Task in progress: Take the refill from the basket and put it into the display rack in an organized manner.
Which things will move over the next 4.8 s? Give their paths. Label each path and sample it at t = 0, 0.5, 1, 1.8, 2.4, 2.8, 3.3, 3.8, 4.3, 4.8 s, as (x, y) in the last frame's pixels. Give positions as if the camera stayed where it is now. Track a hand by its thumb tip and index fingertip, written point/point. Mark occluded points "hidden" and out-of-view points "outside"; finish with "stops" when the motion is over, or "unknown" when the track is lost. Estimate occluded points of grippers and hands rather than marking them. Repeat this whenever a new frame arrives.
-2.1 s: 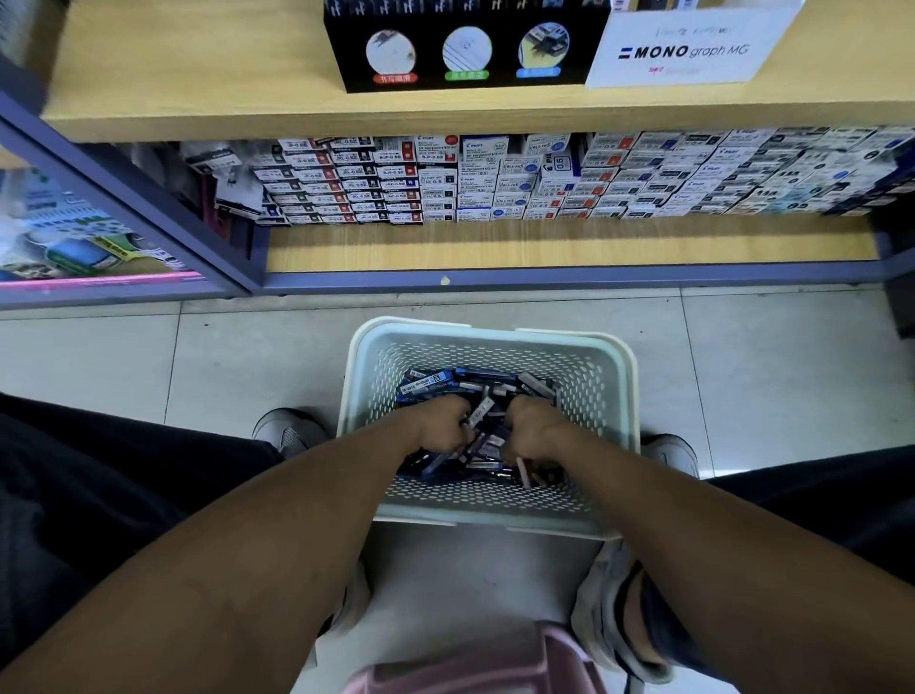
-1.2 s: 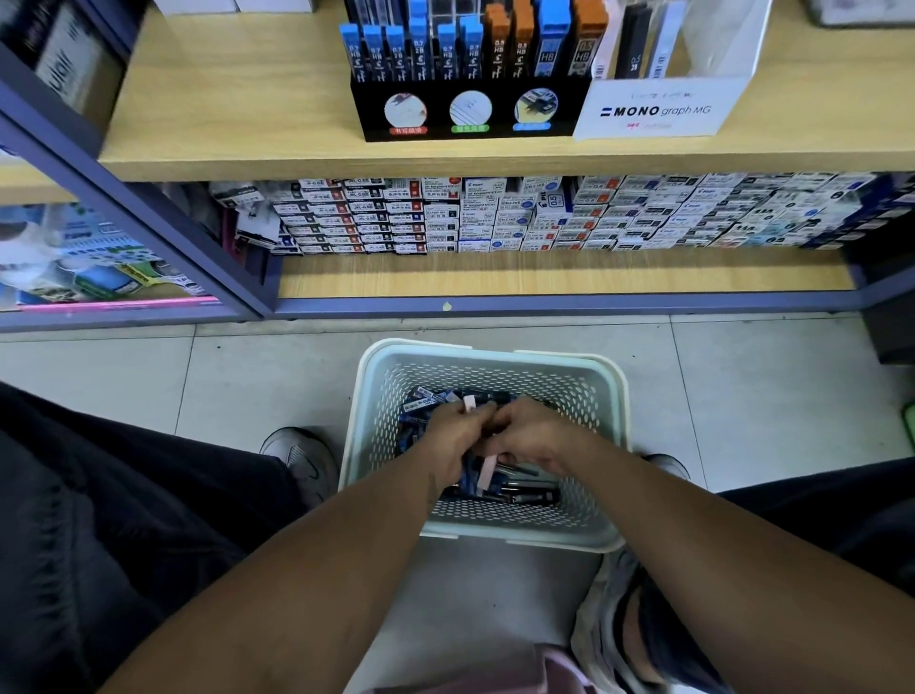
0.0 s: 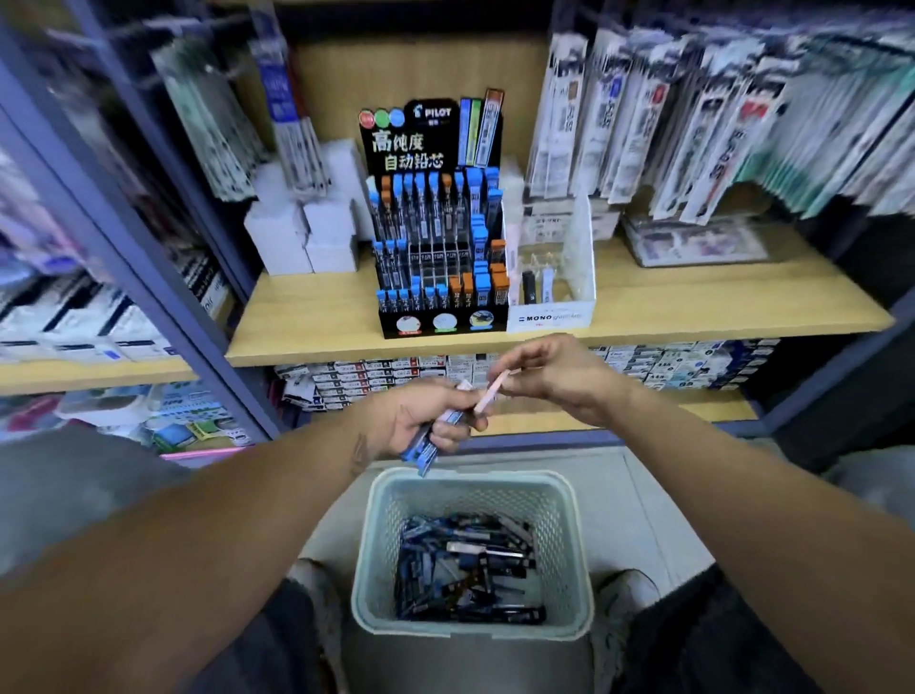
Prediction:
pink lead refill case: (490, 392) (536, 257) (548, 177) (528, 167) (513, 222) stops
pink lead refill case: (463, 388) (493, 260) (494, 198) (462, 173) (465, 181) (472, 186) (437, 166) (447, 158) (411, 191) (350, 190)
bunch of blue lead refill cases: (427, 445) (462, 331) (486, 277) (462, 251) (459, 261) (462, 265) (456, 234) (456, 243) (406, 244) (343, 238)
blue-capped lead refill case: hidden hidden hidden hidden hidden hidden hidden (503, 179) (472, 175) (436, 207)
left hand: (485, 399)/(486, 417) (523, 268)/(517, 277) (526, 209)/(517, 221) (492, 185)/(491, 193) (494, 192)/(491, 203) (492, 195)/(499, 207) (462, 176)/(471, 177) (490, 157)/(482, 176) (436, 162)/(432, 182) (366, 157)/(385, 177)
right hand: (506, 393)/(495, 378) (536, 260)/(533, 245) (543, 192)/(541, 184) (537, 167)/(527, 153) (515, 227)/(513, 216) (530, 212)/(514, 207) (458, 245)/(470, 232) (518, 202)/(513, 192) (494, 161)/(492, 155) (447, 178)/(442, 171)

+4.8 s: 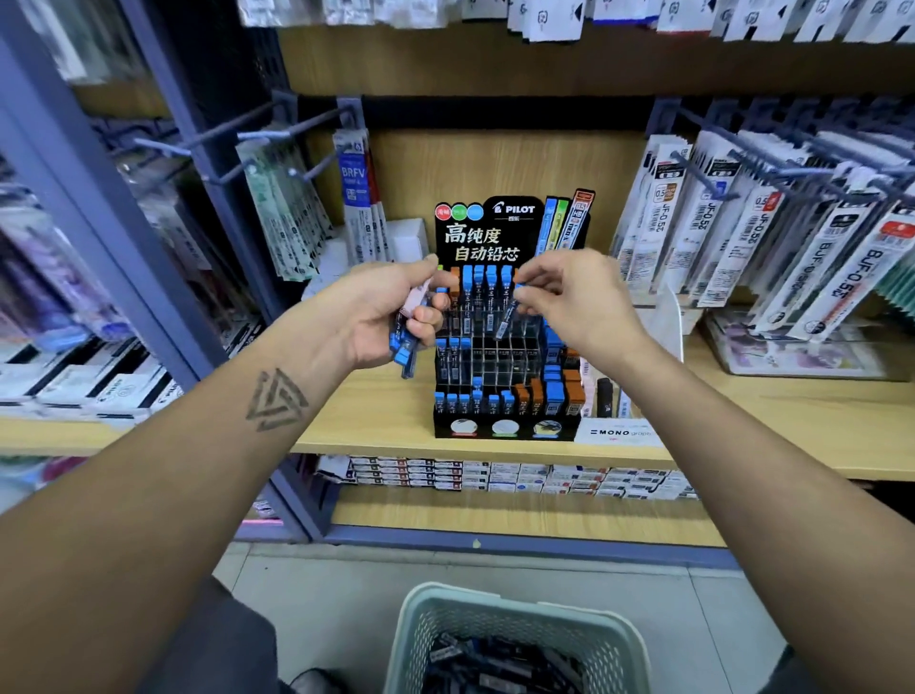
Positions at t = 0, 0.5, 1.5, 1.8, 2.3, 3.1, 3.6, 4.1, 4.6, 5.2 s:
pink lead refill case: (416, 298) (431, 295) (427, 287) (425, 285) (427, 287) (480, 314) (588, 313) (658, 305) (594, 299) (587, 299)
bunch of blue lead refill cases: (403, 348) (403, 357) (398, 353) (399, 352) (402, 353) (432, 374) (512, 355) (549, 340) (533, 344) (523, 345)
blue-capped lead refill case: (506, 318) (473, 359) (450, 322) (463, 325) (452, 350) hidden hidden hidden hidden hidden
left hand: (437, 265)/(456, 287) (444, 268)/(449, 298) (439, 258)/(447, 289) (437, 257)/(447, 287) (439, 260)/(448, 289) (489, 295)/(495, 332) (581, 310)/(575, 317) (580, 281)/(588, 299) (565, 280)/(575, 300) (554, 278)/(564, 303)
right hand: (521, 289)/(516, 281) (476, 331)/(467, 332) (461, 304)/(449, 300) (455, 299)/(475, 306) (441, 329)/(461, 328) (507, 314)/(502, 296) (598, 330)/(599, 313) (652, 304)/(654, 297) (598, 283)/(600, 274) (599, 289)/(586, 279)

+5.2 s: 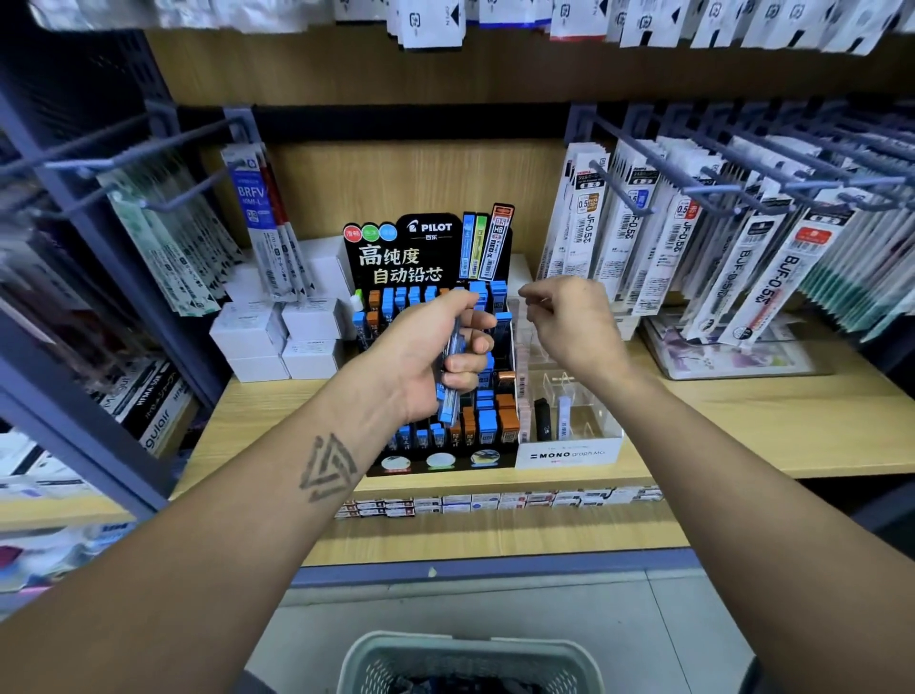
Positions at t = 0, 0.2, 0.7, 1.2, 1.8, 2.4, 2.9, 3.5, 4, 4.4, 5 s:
pink lead refill case: (523, 315) (520, 345) hidden hidden hidden hidden hidden hidden hidden hidden hidden
bunch of blue lead refill cases: (450, 375) (454, 387) (436, 421) (363, 396) (333, 376) (344, 386) (380, 391) (387, 404) (370, 384) (377, 399) (368, 386)
blue-capped lead refill case: hidden (466, 343) (503, 348) (437, 338) (404, 344) (411, 393) hidden hidden hidden hidden (414, 380)
blue-capped lead refill case: hidden hidden hidden hidden hidden hidden hidden hidden hidden (378, 305) (444, 316)
left hand: (478, 300)/(491, 327) (471, 291)/(492, 342) (500, 343)/(507, 371) (437, 333)/(439, 315) (366, 309)/(359, 310) (374, 308)/(377, 312) (391, 268)/(431, 333) (404, 273)/(446, 347) (371, 307)/(382, 320) (379, 296)/(394, 320) (354, 343)/(359, 320)
right hand: (534, 304)/(520, 293) (494, 305)/(486, 297) (526, 321)/(529, 307) (446, 349)/(441, 307) (417, 331)/(411, 325) (420, 364)/(407, 369) (391, 325)/(381, 315) (390, 361)/(395, 337) (372, 399)/(371, 341) (397, 296)/(382, 295) (468, 292)/(449, 279)

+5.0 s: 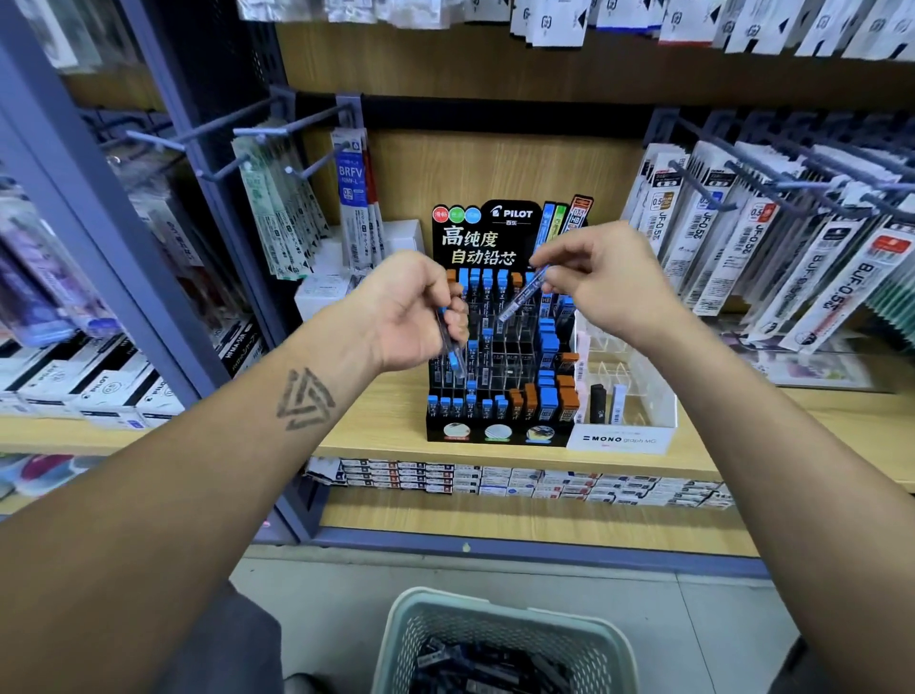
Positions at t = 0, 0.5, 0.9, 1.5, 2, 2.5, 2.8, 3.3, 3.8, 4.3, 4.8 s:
bunch of blue lead refill cases: (450, 351) (435, 326) (441, 325) (463, 326) hidden hidden hidden hidden hidden hidden hidden
blue-capped lead refill case: (522, 295) (504, 335) (496, 358) hidden hidden hidden hidden hidden hidden hidden hidden
blue-capped lead refill case: hidden hidden hidden (468, 303) (507, 287) (505, 326) (506, 337) (496, 348) hidden hidden hidden
blue-capped lead refill case: hidden hidden hidden hidden (469, 331) (448, 354) (456, 333) (451, 319) (480, 308) (504, 307) (496, 321)
left hand: (442, 311)/(449, 291) (438, 321)/(456, 289) (445, 320)/(460, 291) (473, 301)/(484, 263) (492, 294)/(513, 290) (517, 308)/(507, 307) (459, 313)/(473, 283) (449, 299)/(469, 273) (470, 284)/(484, 271) (475, 329)/(478, 316) (476, 337)/(490, 351)
right hand: (546, 274)/(530, 261) (512, 315)/(501, 311) (500, 339)/(489, 334) (482, 333)/(488, 324) (534, 326)/(520, 313) (522, 284)/(519, 274) (516, 302)/(509, 297) (508, 310)/(499, 311) (491, 337)/(488, 315) (531, 311)/(529, 293) (512, 291)/(519, 291)

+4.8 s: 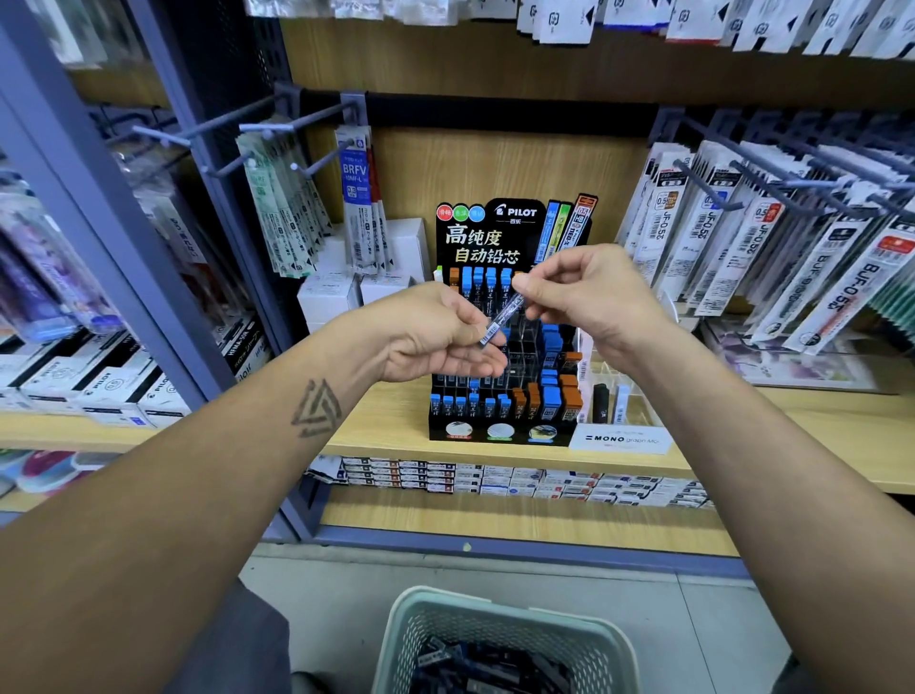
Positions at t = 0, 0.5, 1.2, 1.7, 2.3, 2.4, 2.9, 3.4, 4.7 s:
blue-capped lead refill case: (500, 319) (495, 326) (500, 339) hidden hidden hidden hidden hidden hidden
left hand: (480, 335)/(494, 350) (445, 305)/(447, 305) (453, 319)/(460, 320) (483, 594)/(490, 609) outside/(492, 653) outside/(493, 653) outside/(495, 648) outside/(498, 674) outside
right hand: (518, 289)/(524, 289) (501, 296)/(500, 307) (501, 305)/(493, 308) (561, 653)/(555, 663) outside/(528, 670) outside/(524, 666) outside/(514, 676) outside/(511, 682) outside/(517, 683)

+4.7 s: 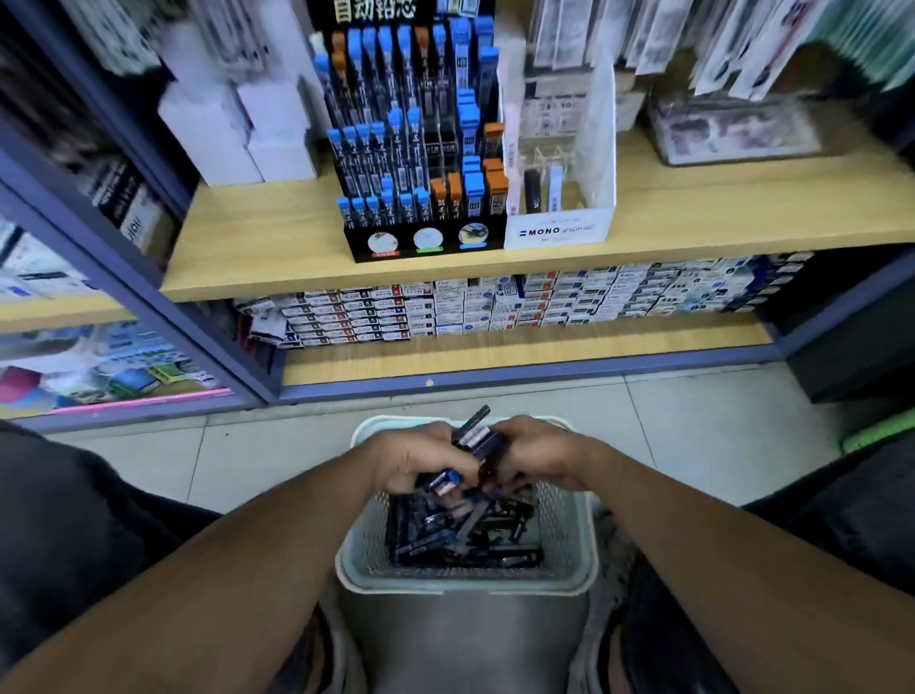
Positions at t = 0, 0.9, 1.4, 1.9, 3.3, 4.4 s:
bunch of assorted lead refill cases: (463, 458) (439, 197) (404, 49) (474, 37) (481, 85) (400, 49)
black lead refill case: hidden (474, 43) outside (570, 91) (537, 161) (537, 161)
wide dark blue lead refill case: hidden (479, 167) outside outside (517, 31) (486, 39)
left hand: (474, 481)/(483, 471) (464, 241)/(464, 213) (455, 60)/(442, 38) (516, 60)/(511, 40) (520, 116)/(510, 99) (464, 5)/(461, 30)
right hand: (508, 479)/(475, 458) (495, 8)/(484, 21) (535, 18)/outside (584, 72)/(576, 50) (552, 87)/(535, 76) (471, 56)/(461, 37)

